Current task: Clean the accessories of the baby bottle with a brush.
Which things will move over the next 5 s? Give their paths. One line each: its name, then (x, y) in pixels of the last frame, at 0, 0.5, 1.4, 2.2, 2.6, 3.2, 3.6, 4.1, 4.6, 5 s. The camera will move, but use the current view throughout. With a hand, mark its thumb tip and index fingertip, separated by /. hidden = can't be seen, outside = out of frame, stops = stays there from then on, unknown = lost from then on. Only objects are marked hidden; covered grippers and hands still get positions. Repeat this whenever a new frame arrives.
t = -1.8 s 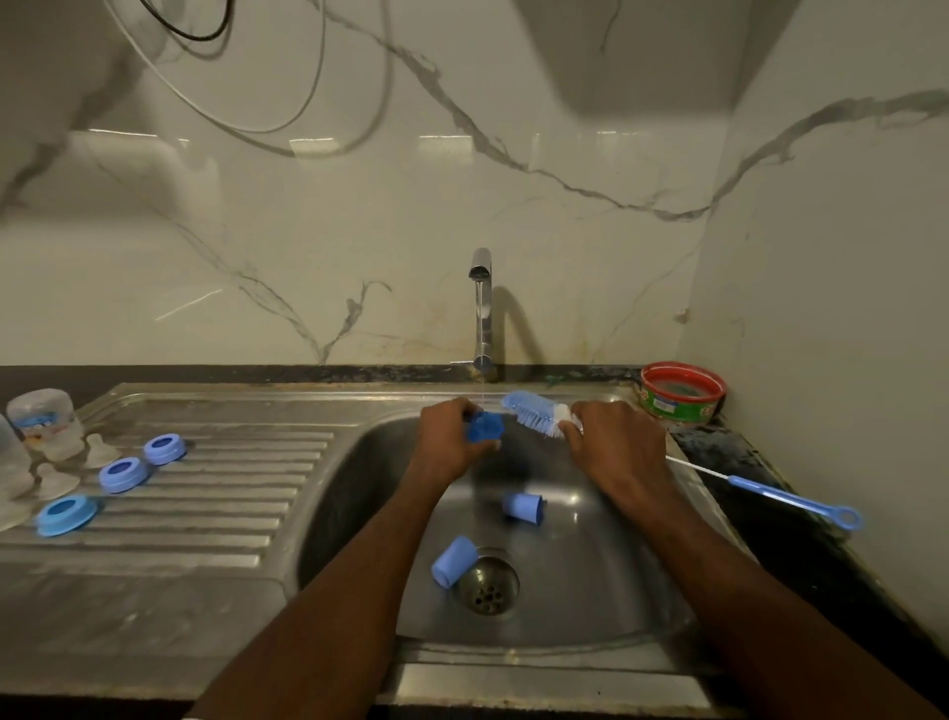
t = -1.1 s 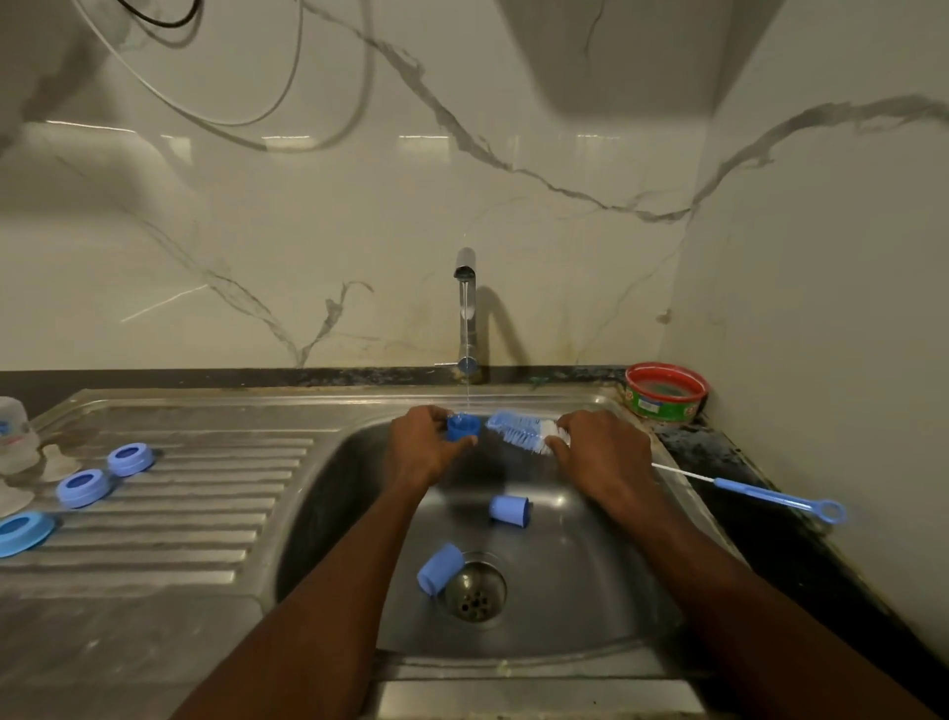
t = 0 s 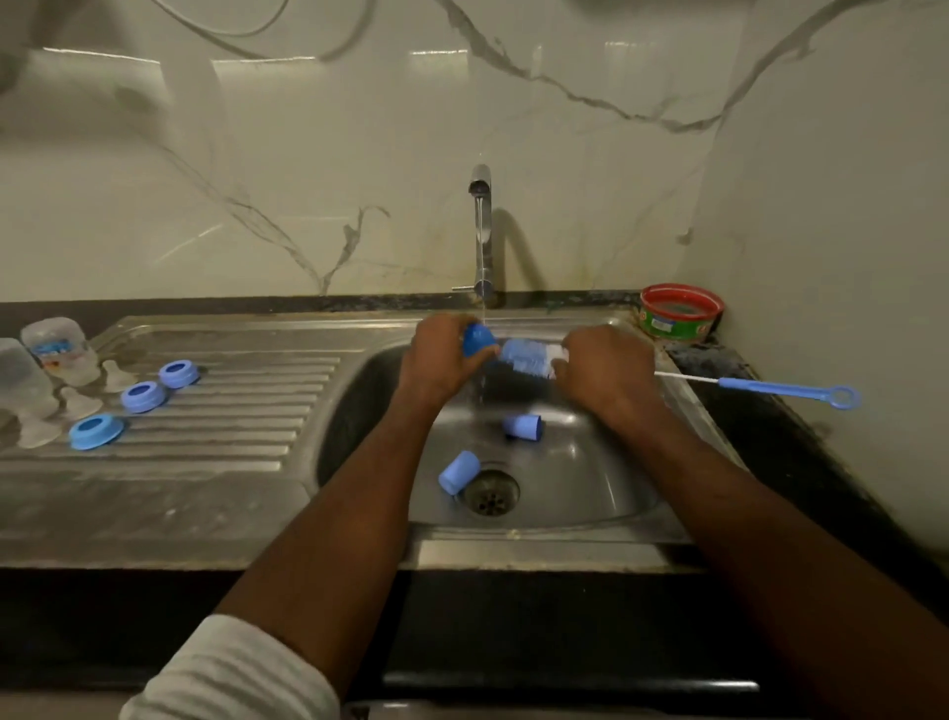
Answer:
blue and white bottle brush: (675, 376) (678, 378) (412, 367) (416, 364) (599, 359) (644, 393) (657, 395) (650, 390) (643, 382) (618, 377)
translucent dark blue bottle cap: (476, 340) (462, 389) (195, 378) (148, 420) stops
opaque light blue bottle cap: (458, 472) (458, 472) (458, 472) (458, 472) (458, 472) (452, 473) (497, 335) (476, 323) (469, 324) (484, 321)
left hand: (496, 349)/(474, 320) (474, 388)/(454, 364) (216, 383)/(186, 352) (194, 382)/(167, 360) (418, 389)/(411, 373) (473, 459)/(463, 429) (513, 351)/(496, 330) (467, 315)/(491, 325) (462, 320)/(486, 327) (471, 322)/(487, 325)
right hand: (561, 359)/(571, 347) (562, 371)/(575, 362) (277, 350)/(303, 345) (292, 349)/(317, 342) (486, 340)/(503, 334) (545, 372)/(559, 366) (560, 350)/(576, 344) (554, 345)/(571, 337) (553, 322)/(563, 319) (543, 325)/(546, 314)

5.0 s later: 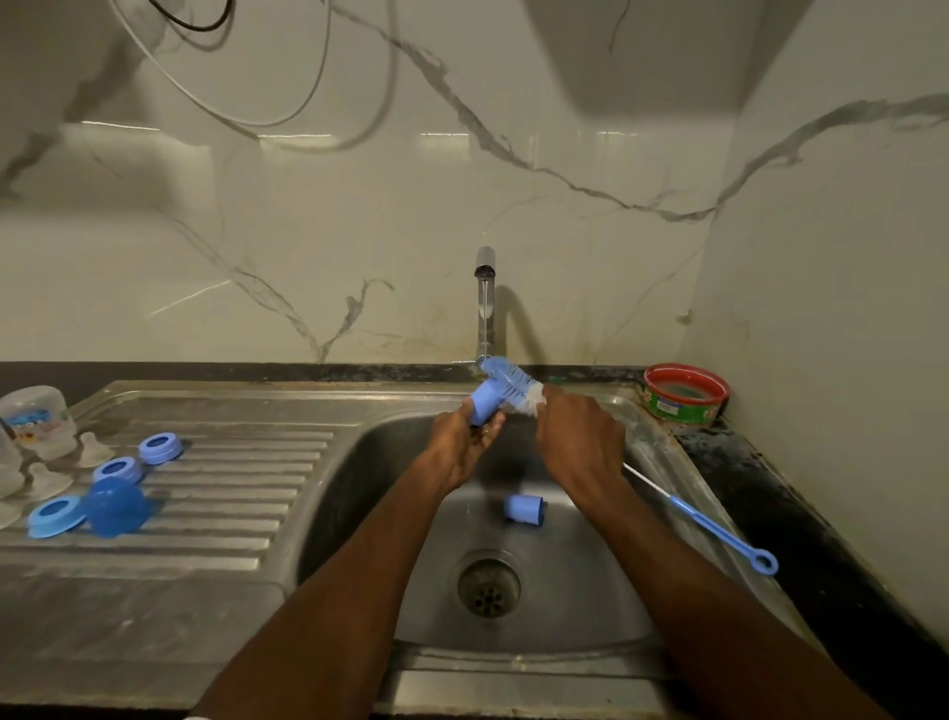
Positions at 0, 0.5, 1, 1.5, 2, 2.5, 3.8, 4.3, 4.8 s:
blue and white bottle brush: (627, 468) (626, 476) (622, 480) (621, 472) (614, 475) (646, 466) (616, 443) (607, 475) (615, 461)
opaque light blue bottle cap: (485, 401) (487, 410) (462, 396) (500, 399) (487, 399) (506, 400) (498, 395) (473, 375) (477, 385)
left hand: (472, 401)/(488, 404) (477, 407)/(486, 408) (462, 389)/(472, 399) (512, 398)/(516, 411) (487, 399)/(500, 402) (509, 421)/(512, 429) (488, 402)/(513, 394) (483, 390)/(501, 375) (479, 389)/(496, 384)
right hand: (547, 409)/(550, 397) (546, 417)/(543, 398) (530, 425)/(530, 402) (543, 413)/(543, 396) (535, 417)/(532, 397) (561, 413)/(557, 395) (531, 396)/(534, 373) (522, 394)/(531, 382) (526, 396)/(530, 382)

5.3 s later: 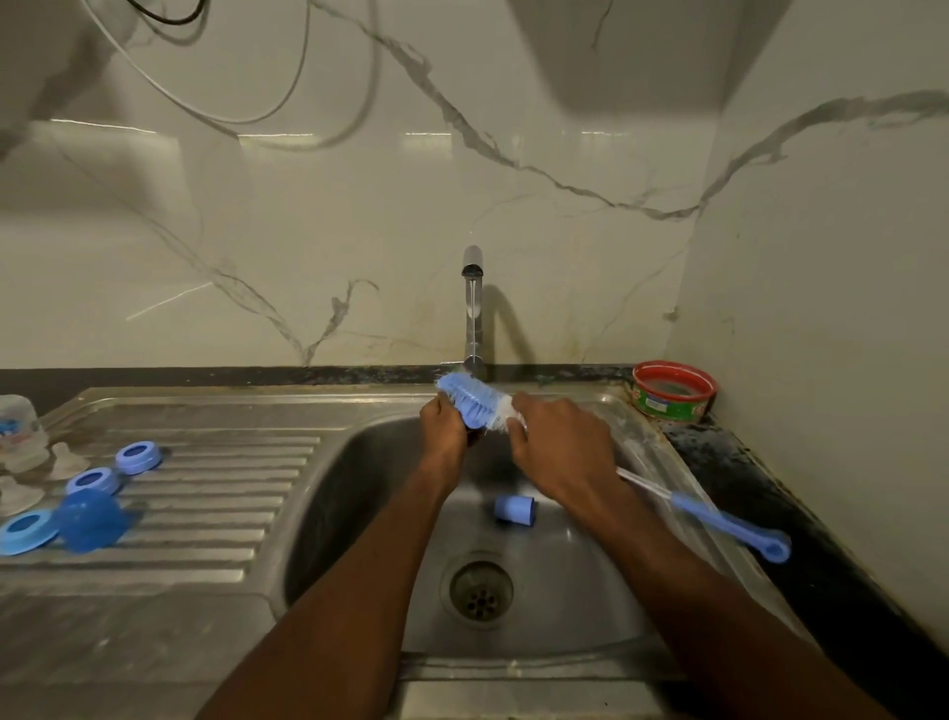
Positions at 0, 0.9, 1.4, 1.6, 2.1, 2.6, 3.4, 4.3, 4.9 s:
blue and white bottle brush: (617, 472) (650, 476) (651, 476) (673, 465) (646, 447) (628, 432) (626, 427) (622, 437) (620, 426)
opaque light blue bottle cap: (473, 414) (468, 388) (477, 406) (472, 436) (480, 427) (482, 425) (483, 422) (468, 430) (476, 429)
left hand: (473, 400)/(477, 400) (486, 400)/(455, 371) (491, 415)/(475, 385) (476, 448)/(475, 417) (489, 440)/(492, 412) (492, 452)/(488, 416) (481, 444)/(486, 408) (488, 450)/(474, 407) (491, 449)/(477, 410)
right hand: (510, 412)/(516, 400) (559, 414)/(566, 399) (560, 416)/(566, 407) (570, 427)/(575, 413) (532, 430)/(536, 411) (518, 430)/(521, 402) (525, 423)/(531, 405) (507, 429)/(513, 411) (507, 429)/(512, 407)

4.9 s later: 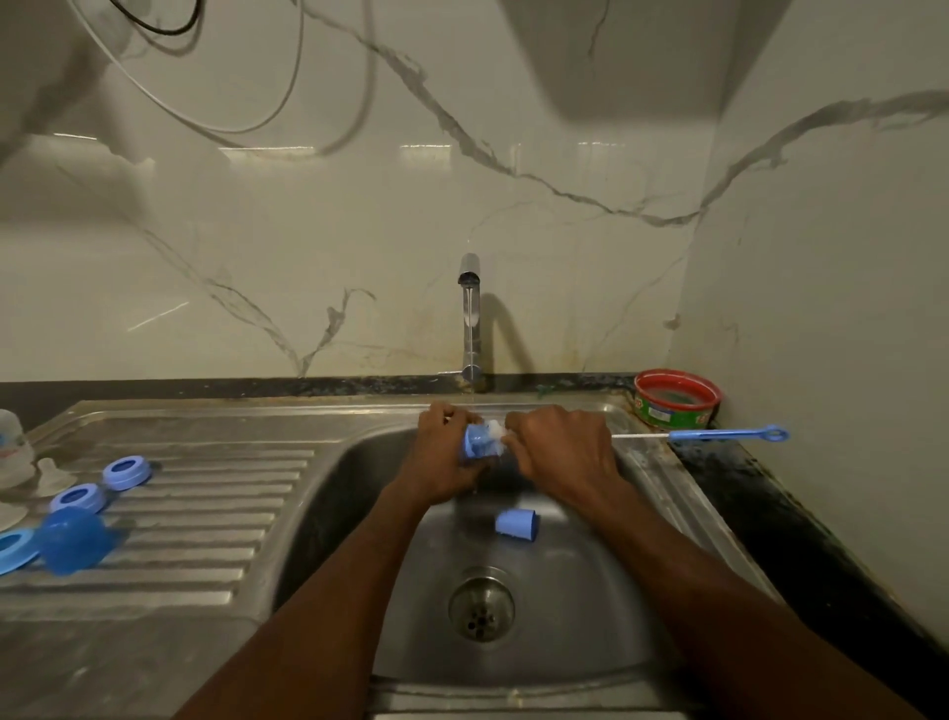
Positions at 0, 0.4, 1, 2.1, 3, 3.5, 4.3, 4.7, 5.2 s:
blue and white bottle brush: (623, 436) (620, 439) (620, 437) (695, 483) (690, 491) (692, 490) (667, 478) (661, 491) (426, 437)
opaque light blue bottle cap: (474, 441) (459, 438) (466, 438) (482, 457) (471, 436) (471, 424) (452, 431) (428, 487) (201, 448)
left hand: (490, 461)/(476, 421) (482, 455)/(467, 415) (488, 457)/(470, 421) (479, 456)/(488, 426) (482, 448)/(458, 419) (479, 440)/(463, 413) (464, 458)/(446, 429) (435, 504)/(417, 474) (208, 449)/(191, 411)
right hand: (506, 440)/(511, 418) (499, 434)/(512, 420) (504, 436)/(510, 420) (576, 447)/(585, 440) (567, 464)/(574, 451) (564, 459)/(576, 445) (548, 446)/(556, 433) (531, 464)/(544, 453) (277, 409)/(308, 400)

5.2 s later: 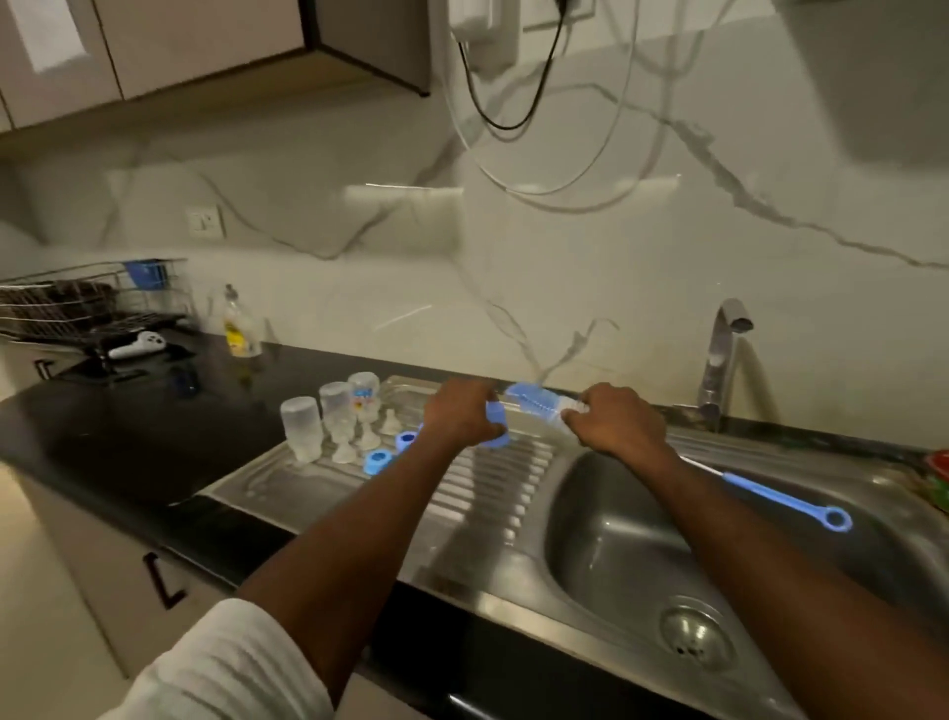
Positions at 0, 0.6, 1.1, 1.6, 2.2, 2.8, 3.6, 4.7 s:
blue and white bottle brush: (682, 457) (609, 456) (877, 506) outside outside (930, 576) (904, 544) (922, 545)
opaque light blue bottle cap: (495, 425) (445, 441) stops
opaque light blue bottle cap: (743, 572) (743, 572) (743, 572) (743, 569) (719, 458) (720, 443) (728, 455) (745, 455)
left hand: (504, 426)/(492, 396) (450, 443)/(440, 412) (632, 456)/(627, 448) (724, 578)/(730, 542) (722, 472)/(701, 454) (726, 438)/(724, 441) (740, 454)/(737, 454) (748, 467)/(740, 455)
right hand: (564, 408)/(579, 406) (513, 425)/(526, 418) (729, 475)/(737, 466) (824, 527)/(822, 521) (826, 490)/(828, 482) (806, 479)/(813, 469) (784, 460)/(785, 447) (795, 459)/(797, 443)

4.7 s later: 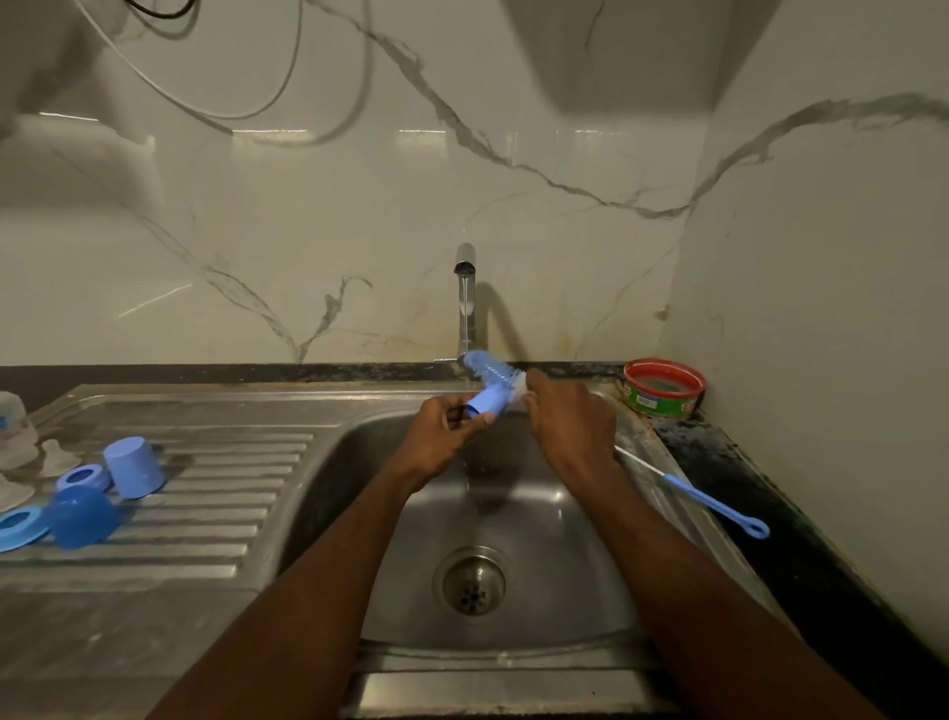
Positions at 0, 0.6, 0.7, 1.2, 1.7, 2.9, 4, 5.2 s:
blue and white bottle brush: (618, 448) (598, 452) (587, 455) (595, 454) (582, 462) (594, 447) (613, 466) (667, 477)
opaque light blue bottle cap: (488, 401) (478, 401) (474, 394) (468, 401) (469, 400) (469, 392) (473, 412) (470, 410)
left hand: (492, 413)/(488, 400) (472, 413)/(490, 400) (476, 410)/(489, 405) (480, 403)/(474, 394) (475, 398)/(476, 416) (470, 408)/(486, 414) (469, 426)/(470, 422) (481, 424)/(465, 402)
right hand: (528, 395)/(529, 380) (510, 400)/(513, 383) (495, 406)/(498, 391) (517, 398)/(520, 379) (492, 415)/(492, 400) (512, 393)/(517, 376) (523, 405)/(528, 396) (566, 417)/(575, 410)

